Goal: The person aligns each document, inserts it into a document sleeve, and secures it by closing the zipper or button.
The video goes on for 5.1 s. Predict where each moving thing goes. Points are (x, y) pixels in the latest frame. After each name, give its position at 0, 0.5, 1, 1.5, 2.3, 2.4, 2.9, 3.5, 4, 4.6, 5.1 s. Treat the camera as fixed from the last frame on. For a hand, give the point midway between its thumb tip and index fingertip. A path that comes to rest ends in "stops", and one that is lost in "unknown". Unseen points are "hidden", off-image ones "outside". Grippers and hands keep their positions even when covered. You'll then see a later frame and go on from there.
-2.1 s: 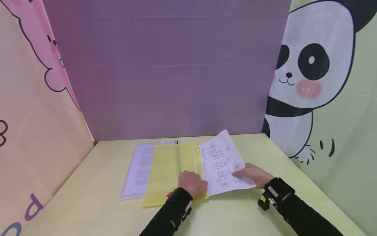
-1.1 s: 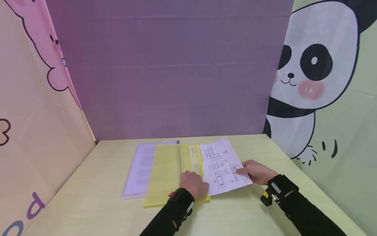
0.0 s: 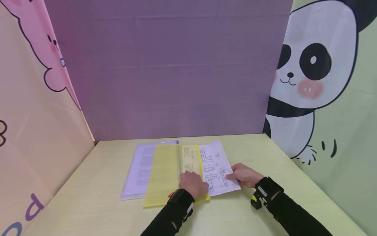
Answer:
white sheet with printed diagrams: (207, 168) (210, 167) (203, 168) (203, 169) (200, 169) (198, 169) (193, 169) (193, 169) (189, 169) (185, 170) (186, 170)
right hand: (225, 177) (227, 177) (221, 178) (227, 178) (222, 179) (220, 179) (215, 180) (218, 182) (214, 182) (208, 182) (211, 183)

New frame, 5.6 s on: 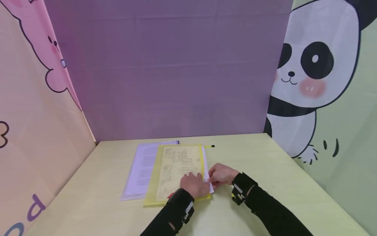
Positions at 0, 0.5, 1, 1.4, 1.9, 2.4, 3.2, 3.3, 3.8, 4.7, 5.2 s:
white sheet with printed diagrams: (185, 170) (182, 170) (178, 171) (176, 171) (177, 171) (181, 171) (193, 173) stops
yellow translucent zipper document sleeve: (179, 173) (178, 173) (177, 173) (177, 173) (178, 172) (182, 172) (194, 174) stops
left hand: (204, 180) (204, 179) (203, 177) (204, 177) (204, 179) (204, 189) (200, 199) (200, 199) (200, 198) (190, 185) (186, 183)
right hand: (209, 182) (208, 184) (206, 182) (206, 182) (208, 186) (218, 177) (237, 169) stops

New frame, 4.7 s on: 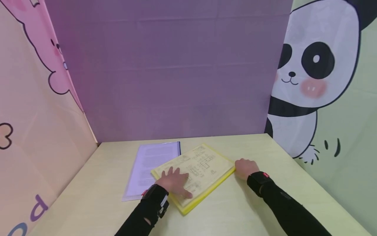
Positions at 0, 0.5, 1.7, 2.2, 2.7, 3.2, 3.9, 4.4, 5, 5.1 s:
right hand: (240, 170) (240, 169) (236, 173) (236, 174) (233, 177) (232, 177) (228, 180) (226, 182) (226, 179) (226, 179)

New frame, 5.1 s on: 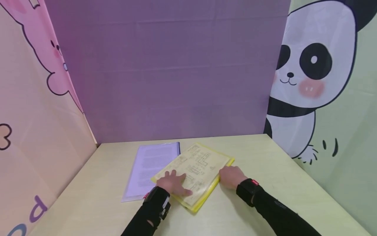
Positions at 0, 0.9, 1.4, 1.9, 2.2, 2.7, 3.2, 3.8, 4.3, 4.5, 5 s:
right hand: (225, 179) (220, 184) (221, 183) (218, 189) (217, 190) (217, 188) (218, 183) (222, 177) (222, 179) (222, 182) (222, 183)

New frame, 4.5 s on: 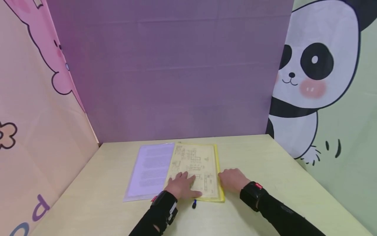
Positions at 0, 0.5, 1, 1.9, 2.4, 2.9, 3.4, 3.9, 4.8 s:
right hand: (224, 182) (224, 183) (224, 181) (225, 189) (225, 189) (226, 190) (228, 196) (228, 199) (201, 176)

